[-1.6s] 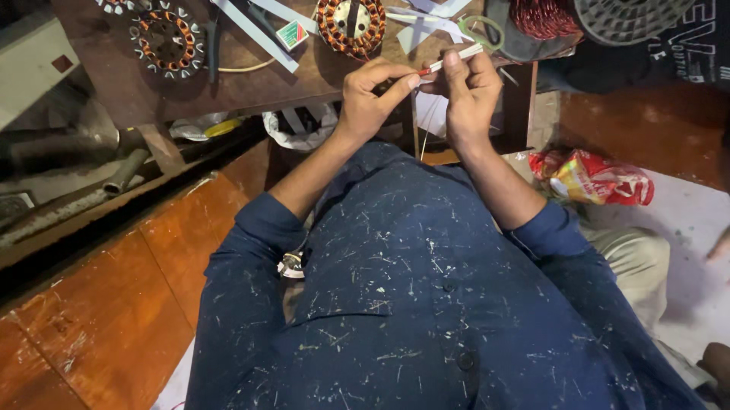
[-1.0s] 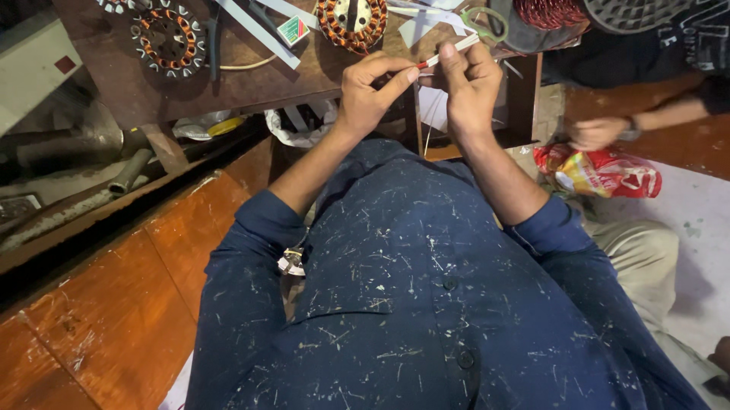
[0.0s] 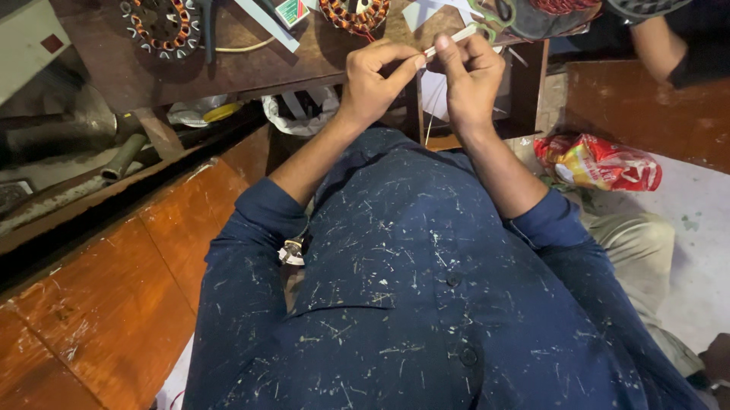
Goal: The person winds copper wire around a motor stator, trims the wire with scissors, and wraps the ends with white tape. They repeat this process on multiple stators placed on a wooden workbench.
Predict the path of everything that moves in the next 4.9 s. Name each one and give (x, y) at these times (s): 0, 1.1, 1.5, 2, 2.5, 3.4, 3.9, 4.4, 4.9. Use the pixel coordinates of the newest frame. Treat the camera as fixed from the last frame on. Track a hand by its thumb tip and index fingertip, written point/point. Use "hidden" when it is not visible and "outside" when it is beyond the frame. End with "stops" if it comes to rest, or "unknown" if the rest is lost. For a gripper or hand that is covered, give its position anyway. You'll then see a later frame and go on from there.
white insulating sleeves: (452, 40) (426, 33) (429, 42) (447, 34) (431, 12) (429, 10) (432, 18) (430, 1) (398, 25)
left hand: (419, 61)/(419, 54) (411, 59)/(409, 57) (415, 64)/(413, 63) (414, 67)/(411, 59) (405, 45)/(405, 40) (402, 34)/(402, 37) (403, 29)/(403, 34) (417, 28)/(412, 0) (409, 70)/(418, 66)
right hand: (441, 38)/(442, 56) (448, 32)/(441, 45) (442, 36)/(439, 52) (432, 42)/(430, 46) (419, 28)/(418, 37) (420, 16)/(419, 19) (412, 15)/(417, 23) (411, 32)/(420, 35) (380, 50)/(381, 39)

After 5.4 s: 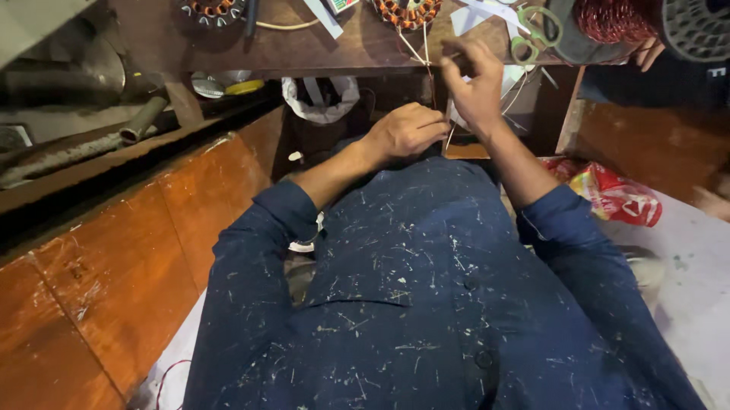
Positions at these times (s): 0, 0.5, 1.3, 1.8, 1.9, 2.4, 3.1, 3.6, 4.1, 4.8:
white insulating sleeves: (419, 47) (413, 48) (408, 29) (407, 47) (402, 46) (393, 32) (405, 36) (417, 35) (419, 34) (415, 42)
left hand: (442, 138)/(447, 129) (439, 135)/(436, 130) (420, 38)/(433, 54) (407, 72)/(408, 71) (395, 77)/(393, 66) (352, 46)/(356, 37) (411, 82)/(408, 67) (417, 50)/(418, 52) (428, 36)/(432, 51) (415, 60)/(407, 54)
right hand: (444, 63)/(445, 42) (435, 85)/(423, 68) (440, 100)/(444, 86) (435, 82)/(435, 65) (431, 51)/(427, 26) (417, 34)/(418, 29) (422, 65)/(418, 62) (421, 67)/(418, 72) (437, 58)/(435, 77) (437, 82)/(441, 59)

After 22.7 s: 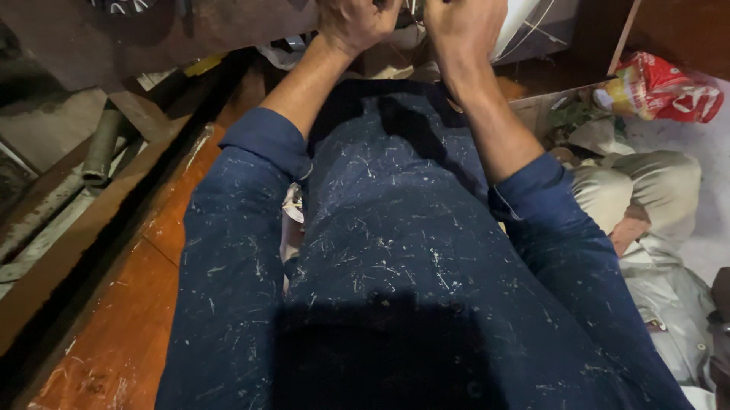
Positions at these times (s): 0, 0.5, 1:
white insulating sleeves: hidden (400, 17) (414, 4)

